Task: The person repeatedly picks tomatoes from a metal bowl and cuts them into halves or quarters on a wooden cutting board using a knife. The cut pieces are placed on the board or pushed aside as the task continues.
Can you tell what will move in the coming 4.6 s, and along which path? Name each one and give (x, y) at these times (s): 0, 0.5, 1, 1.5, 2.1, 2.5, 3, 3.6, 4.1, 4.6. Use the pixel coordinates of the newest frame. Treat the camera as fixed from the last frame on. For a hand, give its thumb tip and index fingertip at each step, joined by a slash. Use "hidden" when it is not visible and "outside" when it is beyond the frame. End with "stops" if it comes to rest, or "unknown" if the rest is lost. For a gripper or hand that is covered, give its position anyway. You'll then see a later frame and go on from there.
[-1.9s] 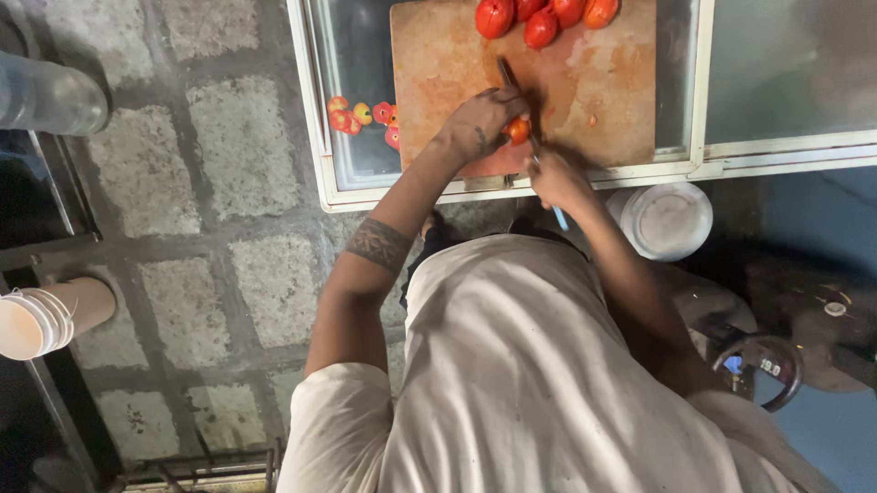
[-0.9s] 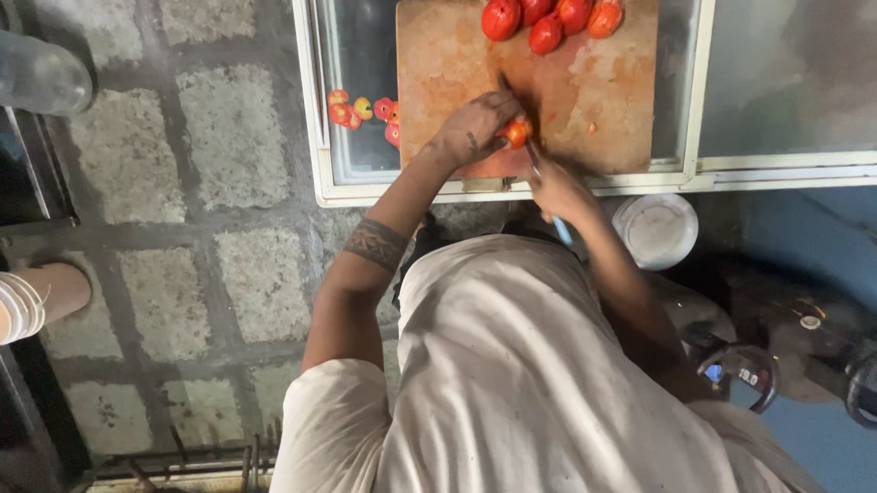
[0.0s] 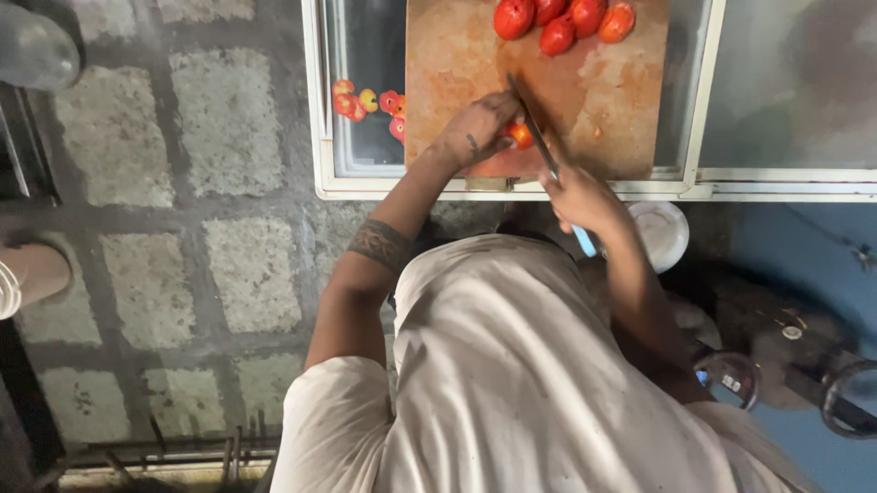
knife with blue handle: (550, 162) (548, 169) (521, 149) (530, 135) (556, 175) (545, 167) (523, 143) (544, 161) (519, 142) (521, 134)
right hand: (543, 177)/(556, 199) (540, 183)/(555, 202) (510, 156)/(522, 171) (521, 155)/(529, 166) (553, 191)/(559, 180) (541, 185)/(547, 177) (522, 162)/(528, 167) (536, 173)/(552, 194) (511, 156)/(524, 167) (513, 148)/(521, 153)

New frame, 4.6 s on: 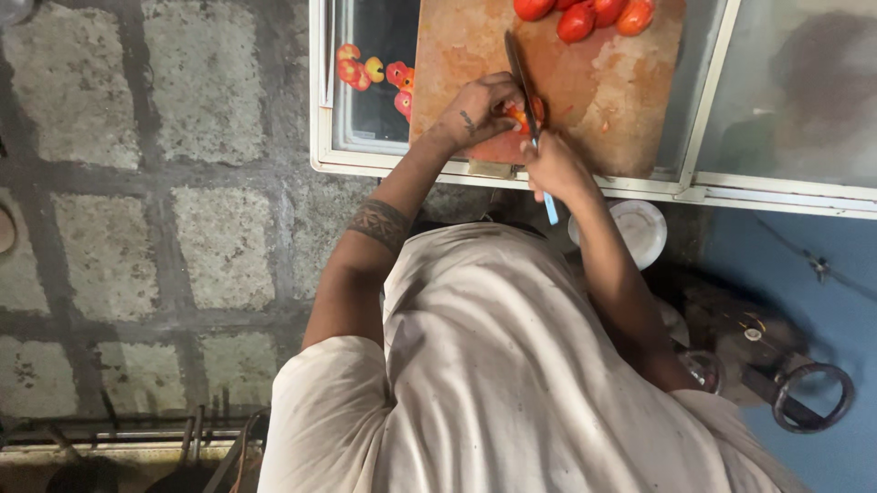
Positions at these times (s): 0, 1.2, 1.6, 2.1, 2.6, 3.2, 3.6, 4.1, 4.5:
knife with blue handle: (532, 129) (614, 151) (612, 142) (596, 141) (574, 144) (541, 156) (535, 138) (549, 201) (531, 180)
orange tomato: (523, 112) outside outside stops
orange-red tomato: hidden hidden hidden hidden (514, 98) (523, 111) (523, 107) (522, 108) (488, 130)
left hand: (510, 127)/(518, 104) (490, 8)/outside outside outside (518, 114)/(520, 84) (514, 131)/(523, 92) (515, 123)/(526, 90) (516, 123)/(527, 91) (495, 149)/(489, 113)
right hand: (523, 142)/(529, 148) (596, 169)/(594, 184) (594, 157)/(593, 171) (579, 154)/(579, 158) (561, 167)/(563, 181) (538, 176)/(547, 174) (529, 159)/(541, 162) (547, 221)/(554, 219) (525, 197)/(532, 187)

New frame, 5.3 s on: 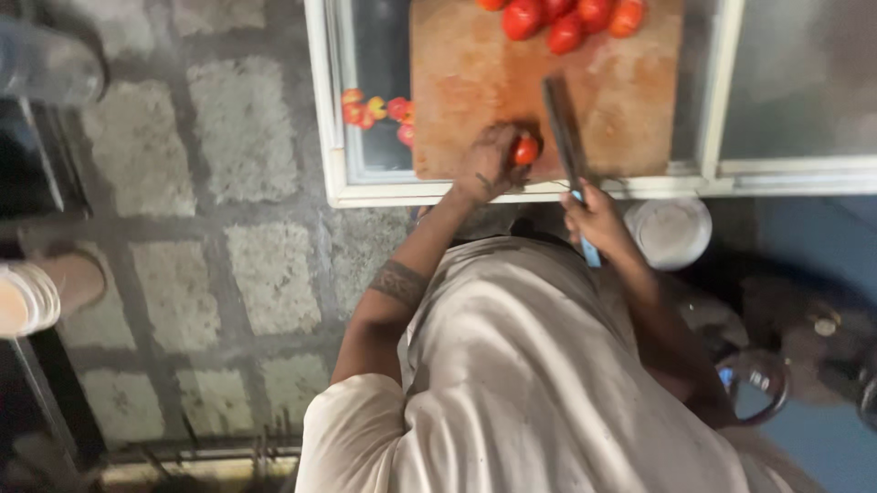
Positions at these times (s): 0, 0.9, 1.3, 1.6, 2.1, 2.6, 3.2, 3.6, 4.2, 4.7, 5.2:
knife with blue handle: (570, 170) (579, 186) (570, 175) (575, 167) (564, 170) (545, 152) (539, 150) (567, 173) (575, 149) (568, 159) (577, 185)
orange-red tomato: (525, 151) (537, 141) (537, 139) (539, 137) (538, 137) (546, 134) (546, 134) (547, 129) (538, 137) stops
left hand: (525, 167)/(522, 130) (523, 146)/(540, 127) (524, 147)/(539, 126) (528, 146)/(540, 123) (528, 146)/(536, 125) (532, 147)/(537, 131) (529, 141)/(530, 128) (527, 138)/(529, 130) (519, 147)/(542, 121) (536, 158)/(536, 118) (530, 146)/(546, 122)
right hand: (565, 197)/(566, 193) (579, 207)/(583, 210) (566, 193)/(572, 204) (570, 183)/(570, 161) (561, 187)/(565, 161) (539, 164)/(543, 159) (534, 163)/(545, 169) (563, 190)/(575, 185) (567, 172)/(569, 172) (558, 168)/(568, 191) (571, 197)/(586, 208)

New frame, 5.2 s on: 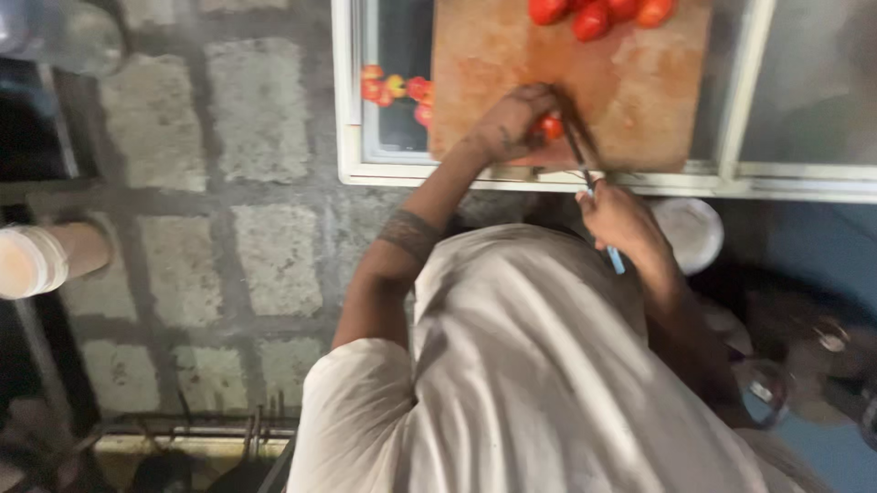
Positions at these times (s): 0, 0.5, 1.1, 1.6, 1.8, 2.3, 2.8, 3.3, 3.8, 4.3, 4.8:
knife with blue handle: (586, 178) (564, 129) (556, 137) (569, 142) (573, 173) (560, 125) (564, 171) (587, 148) (647, 163) (666, 147) (620, 184)
orange-red tomato: (551, 126) (549, 126) (554, 121) (552, 128) (554, 118) (556, 123) (560, 120) (557, 127) (557, 47) (538, 19) (538, 19)
left hand: (540, 137)/(558, 113) (538, 135)/(551, 112) (539, 133)/(554, 109) (547, 136)/(556, 111) (540, 136)/(549, 113) (543, 134)/(544, 115) (542, 134)/(544, 117) (552, 153)/(556, 102) (559, 65)/(549, 23) outside outside
right hand: (580, 190)/(595, 201) (558, 141)/(564, 150) (549, 155)/(556, 151) (565, 158)/(570, 147) (568, 195)/(573, 186) (551, 140)/(562, 159) (556, 188)/(562, 186) (576, 171)/(581, 171) (628, 184)/(628, 190) (637, 160)/(638, 169) (593, 201)/(595, 203)

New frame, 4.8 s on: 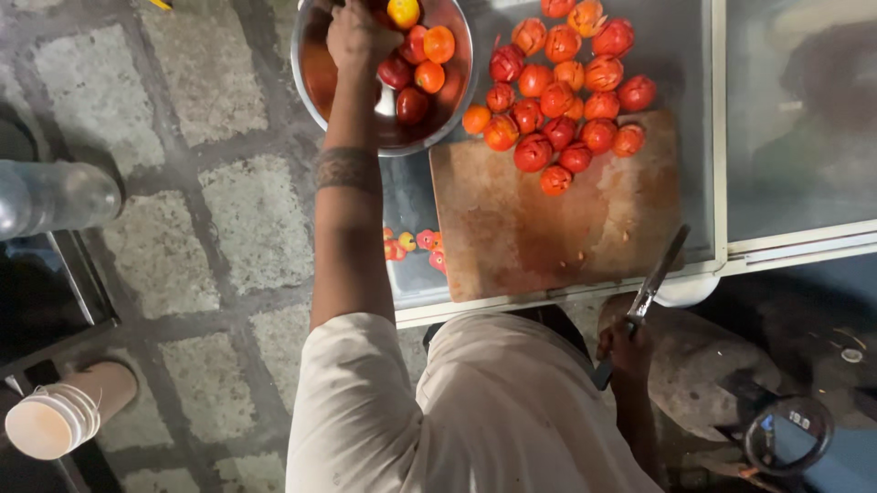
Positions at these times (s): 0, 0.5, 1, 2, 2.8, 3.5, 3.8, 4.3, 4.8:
knife with blue handle: (640, 304) (642, 296) (569, 289) (573, 322) (540, 293) (589, 322) (559, 294) (578, 309) (554, 291)
deep red tomato: hidden (532, 261) (540, 282) (534, 298) (486, 324) (547, 277) (541, 282) stops
left hand: (391, 31)/(364, 4) (539, 272)/(530, 241) (543, 296)/(540, 268) (534, 312)/(537, 283) (492, 333)/(474, 312) (533, 285)/(548, 269) (529, 289)/(546, 272) stops
right hand: (616, 322)/(619, 321) (622, 324)/(621, 326) (570, 315)/(574, 306) (572, 348)/(579, 337) (536, 320)/(541, 310) (591, 344)/(597, 333) (561, 305)/(562, 282) (580, 326)/(581, 322) (552, 301)/(554, 302)

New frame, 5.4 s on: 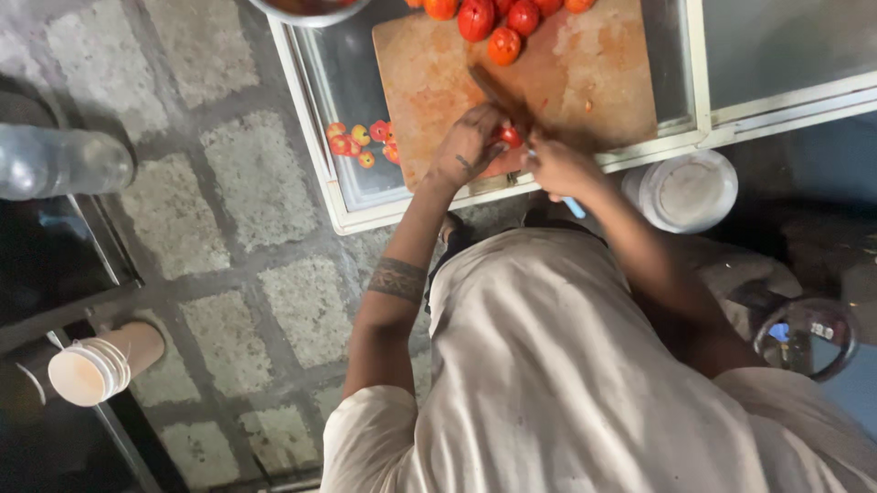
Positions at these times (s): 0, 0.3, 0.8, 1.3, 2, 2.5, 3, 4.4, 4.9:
knife with blue handle: (528, 145) (522, 147) (516, 142) (546, 175) (518, 140) (512, 144) (573, 138) (534, 136) (563, 156)
deep red tomato: (508, 136) (514, 131) (513, 127) (509, 129) (513, 128) (510, 129) (511, 127) stops
left hand: (501, 150)/(503, 123) (505, 147)/(505, 123) (503, 144)/(503, 123) (503, 145)/(499, 127) (501, 143)/(498, 128) (498, 145)/(491, 126) (519, 141)/(498, 109) (518, 137)/(518, 111) (517, 134)/(514, 113)
right hand: (524, 154)/(536, 156) (519, 161)/(527, 158) (514, 155)/(521, 143) (546, 194)/(556, 198) (516, 158)/(523, 160) (508, 158)/(519, 162) (563, 159)/(571, 170) (529, 147)/(538, 149) (565, 172)/(555, 131)

